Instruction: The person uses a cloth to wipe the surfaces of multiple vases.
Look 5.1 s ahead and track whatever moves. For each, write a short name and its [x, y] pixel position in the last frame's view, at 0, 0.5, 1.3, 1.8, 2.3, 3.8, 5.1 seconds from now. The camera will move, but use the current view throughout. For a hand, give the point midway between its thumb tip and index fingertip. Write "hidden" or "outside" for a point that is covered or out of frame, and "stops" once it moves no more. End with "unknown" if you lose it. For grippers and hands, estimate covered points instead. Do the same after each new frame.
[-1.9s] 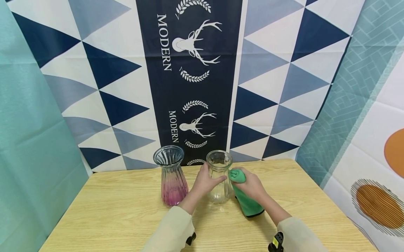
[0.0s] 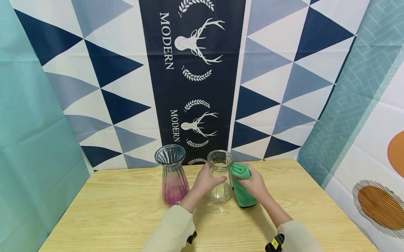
green cloth: [242, 187] [243, 191] [241, 188] [246, 196] [243, 190] [245, 193] [246, 196]
right hand: [243, 171] [242, 174] [240, 169] [241, 178] [241, 171] [241, 174] [241, 179]

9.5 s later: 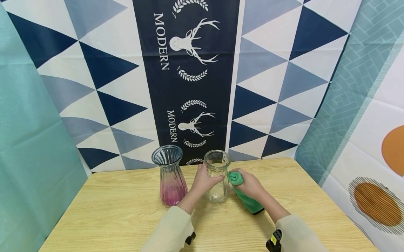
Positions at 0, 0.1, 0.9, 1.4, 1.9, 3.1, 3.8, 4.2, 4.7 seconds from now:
green cloth: [244, 195] [244, 195] [241, 187] [241, 186] [244, 196] [240, 186] [243, 191] [244, 196] [242, 191]
right hand: [239, 178] [239, 179] [238, 169] [239, 169] [239, 181] [238, 168] [238, 174] [240, 182] [237, 172]

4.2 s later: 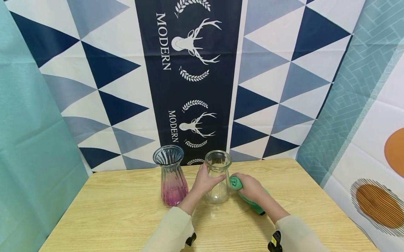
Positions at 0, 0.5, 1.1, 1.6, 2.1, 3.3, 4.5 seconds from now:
green cloth: [245, 197] [243, 191] [241, 186] [243, 193] [247, 197] [242, 187] [243, 192]
right hand: [241, 183] [239, 173] [240, 168] [239, 175] [242, 184] [238, 170] [238, 174]

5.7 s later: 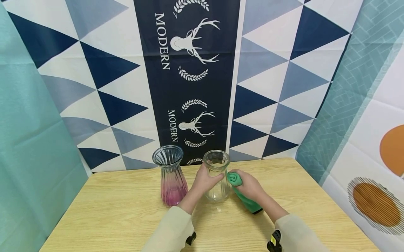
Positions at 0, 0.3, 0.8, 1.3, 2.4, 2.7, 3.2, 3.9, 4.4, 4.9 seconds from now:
green cloth: [242, 194] [246, 197] [244, 193] [240, 184] [242, 194] [243, 193] [241, 186] [241, 183] [242, 190] [242, 192]
right hand: [238, 178] [240, 184] [238, 175] [237, 166] [239, 179] [239, 177] [238, 168] [238, 165] [238, 174] [238, 175]

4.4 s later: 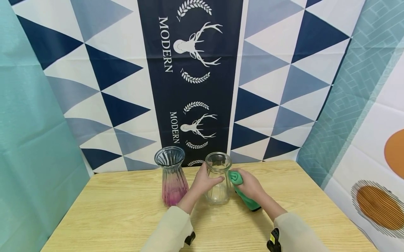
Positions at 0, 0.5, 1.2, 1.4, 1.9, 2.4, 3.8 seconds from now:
green cloth: [242, 193] [243, 194] [242, 184] [241, 182] [242, 185] [252, 183] [259, 194]
right hand: [239, 176] [239, 177] [239, 167] [238, 165] [238, 169] [243, 178] [237, 196]

